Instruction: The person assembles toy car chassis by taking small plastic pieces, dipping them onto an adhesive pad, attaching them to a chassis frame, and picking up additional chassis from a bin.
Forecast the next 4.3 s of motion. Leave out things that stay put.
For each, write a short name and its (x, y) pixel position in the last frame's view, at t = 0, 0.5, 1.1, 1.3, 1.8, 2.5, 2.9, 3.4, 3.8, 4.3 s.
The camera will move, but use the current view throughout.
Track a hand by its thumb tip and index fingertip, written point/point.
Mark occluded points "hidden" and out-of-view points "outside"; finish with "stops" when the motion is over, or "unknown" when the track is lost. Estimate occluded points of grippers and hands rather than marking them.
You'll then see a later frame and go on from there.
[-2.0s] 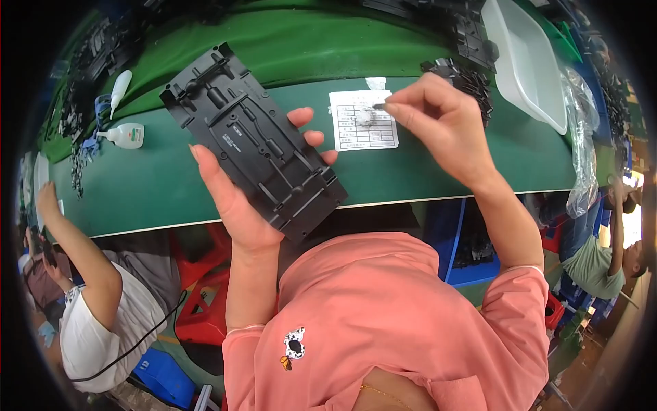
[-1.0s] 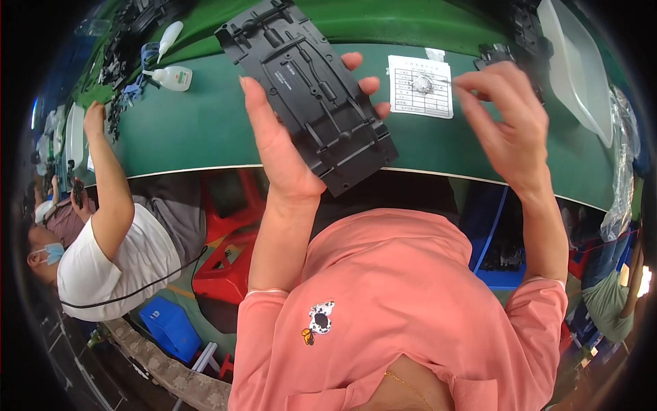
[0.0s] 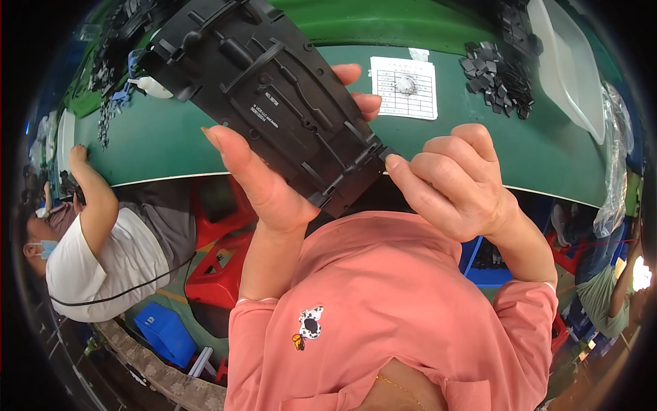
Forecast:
black toy car chassis: (275, 101) (275, 104) (255, 140) (262, 143) (276, 134) (279, 98) (280, 93) stops
small black plastic piece: (385, 154) (387, 163) (384, 178) (383, 177) (391, 171) (358, 151) (364, 152) (367, 153) (370, 154) (373, 143)
small black plastic piece: hidden hidden hidden hidden hidden hidden (493, 90) (505, 95) (483, 107) (442, 89)
left hand: (189, 141)/(296, 51) (189, 160)/(308, 61) (182, 219)/(263, 80) (179, 236)/(317, 97) (197, 210)/(271, 77) (197, 114)/(267, 51) (201, 111)/(279, 52) (205, 111)/(283, 51) (207, 110)/(291, 52) (211, 104)/(295, 50)
right hand: (412, 175)/(407, 165) (410, 188)/(407, 174) (397, 188)/(393, 197) (389, 190)/(388, 207) (397, 182)/(399, 202) (514, 101)/(515, 92) (504, 101)/(501, 88) (514, 99)/(507, 94) (494, 110)/(486, 103) (457, 90)/(449, 79)

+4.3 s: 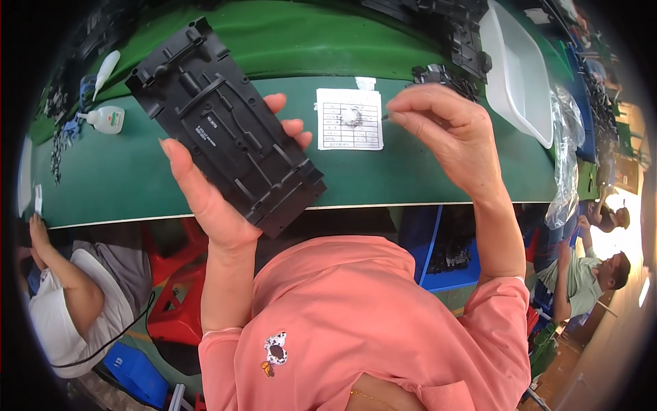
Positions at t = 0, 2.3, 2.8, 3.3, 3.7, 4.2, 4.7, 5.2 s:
black toy car chassis: (226, 127) (243, 134) (260, 145) (272, 136) (269, 136) (260, 129) (233, 172) (245, 155)
small black plastic piece: (319, 178) (326, 168) (320, 185) (326, 176) (321, 175) (310, 167) (285, 206) (315, 192)
small black plastic piece: (387, 116) (376, 156) (299, 223) (301, 214) (299, 216) (291, 213) (291, 223) (297, 231)
left hand: (158, 146)/(242, 84) (169, 132)/(258, 81) (182, 125)/(269, 91) (195, 107)/(280, 83) (191, 113)/(275, 83) (183, 106)/(266, 74) (156, 214)/(275, 115) (170, 181)/(266, 85)
right hand: (402, 117)/(394, 106) (381, 166)/(384, 156) (333, 218)/(312, 223) (333, 216)/(316, 214) (332, 218)/(314, 218) (335, 231)/(309, 212) (333, 241)/(310, 224) (327, 248)/(310, 235)

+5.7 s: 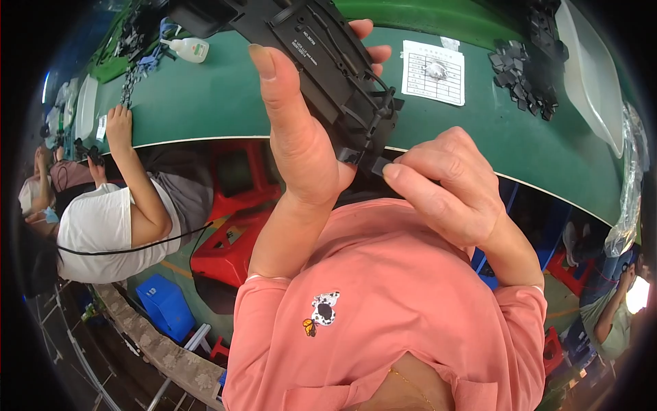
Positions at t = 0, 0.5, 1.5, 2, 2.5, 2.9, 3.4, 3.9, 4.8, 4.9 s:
black toy car chassis: (318, 60) (325, 58) (264, 52) (277, 52) (273, 63) (244, 86) (219, 100) (272, 73) (273, 80) (279, 76)
small black plastic piece: (380, 166) (368, 163) (364, 163) (367, 162) (368, 166) (348, 186) (324, 165) (352, 148) hidden hidden
left hand: (235, 59)/(335, 16) (236, 53)/(337, 17) (232, 112)/(290, 15) (237, 107)/(296, 18) (246, 126)/(296, 24) (206, 163)/(285, 39) (179, 152)/(259, 55) (241, 111)/(304, 41) (215, 96)/(288, 41) (222, 94)/(294, 40)
right hand: (405, 191)/(399, 168) (395, 187)/(387, 167) (384, 161)/(376, 177) (385, 161)/(375, 176) (383, 163)/(377, 179) (363, 185)/(362, 200) (436, 158)/(426, 160) (484, 143)/(482, 139) (464, 130)/(466, 127) (471, 129)/(471, 125)

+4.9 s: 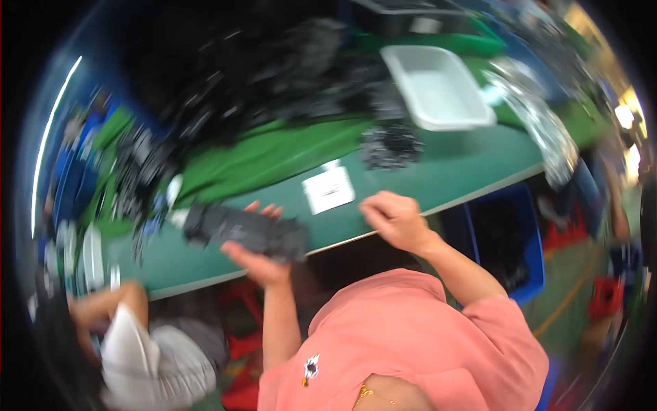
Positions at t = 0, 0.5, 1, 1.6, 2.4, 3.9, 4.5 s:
black toy car chassis: (246, 232) (255, 228) (240, 236) (231, 250) (228, 252) (187, 261) (190, 261)
blue cloth strip tangled with metal tools: (156, 216) (156, 216) (156, 216) (155, 222) (155, 167) (252, 214) (257, 213)
left hand: (218, 250)/(247, 206) (247, 243)/(257, 206) (252, 266)/(250, 221) (243, 279)/(237, 237) (233, 278)/(240, 231) (214, 262)/(179, 250) (213, 270)/(183, 248)
right hand: (368, 211)/(367, 209) (336, 143)/(331, 137) (161, 196)/(160, 192) (167, 219)/(164, 222) (125, 143)/(126, 141) (272, 251)/(259, 248) (276, 260)/(263, 257)

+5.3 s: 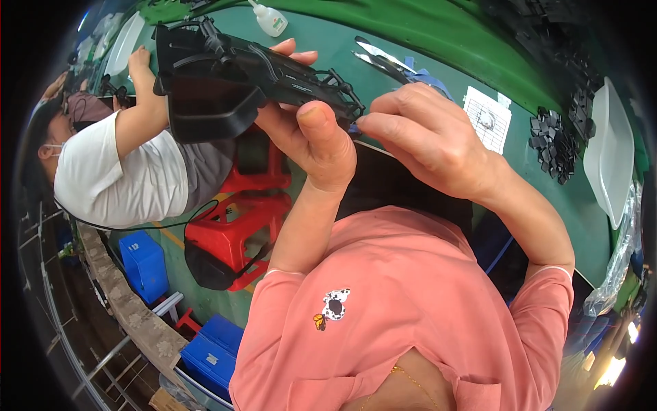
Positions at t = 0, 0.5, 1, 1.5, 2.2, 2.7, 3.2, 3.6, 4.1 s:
black toy car chassis: (251, 80) (260, 85) (242, 94) (240, 98) (237, 100) (225, 109) (235, 110) (305, 121) (311, 115)
small black plastic piece: hidden hidden (355, 127) hidden hidden (338, 127) hidden hidden hidden
blue cloth strip tangled with metal tools: (406, 72) (406, 74) (395, 67) (395, 69) (386, 66) (391, 72) (417, 73) outside (235, 4)
left hand: (302, 121)/(245, 54) (313, 133)/(256, 52) (273, 126)/(232, 58) (294, 138)/(233, 62) (254, 131)/(230, 70) (227, 142)/(218, 76) (215, 160)/(272, 67) (284, 168)/(344, 95) (286, 152)/(354, 91)
right hand: (387, 137)/(376, 125) (385, 143)/(371, 132) (403, 138)/(396, 130) (373, 141)/(365, 135) (366, 142)/(360, 135) (389, 150)/(388, 145) (413, 47)/(395, 33) unknown

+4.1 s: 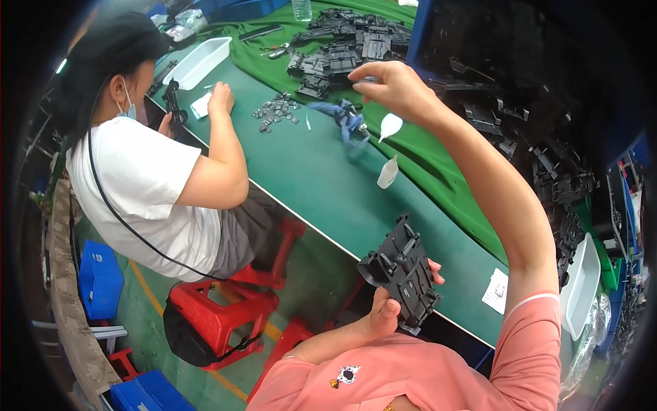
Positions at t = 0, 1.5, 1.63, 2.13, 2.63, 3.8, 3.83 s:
black toy car chassis: (402, 275) (449, 291) (454, 286) (461, 283) (344, 40) hidden hidden
left hand: (388, 303)/(430, 261) (420, 262)/(481, 261) (417, 259)/(487, 260) (445, 250)/(484, 262) (317, 9)/(347, 13) (418, 74)/(430, 43) (417, 73)/(429, 40)
right hand: (362, 86)/(356, 76) (512, 333)/(515, 329) (514, 332)/(518, 327) (516, 327)/(518, 322) (513, 329)/(516, 323) stops

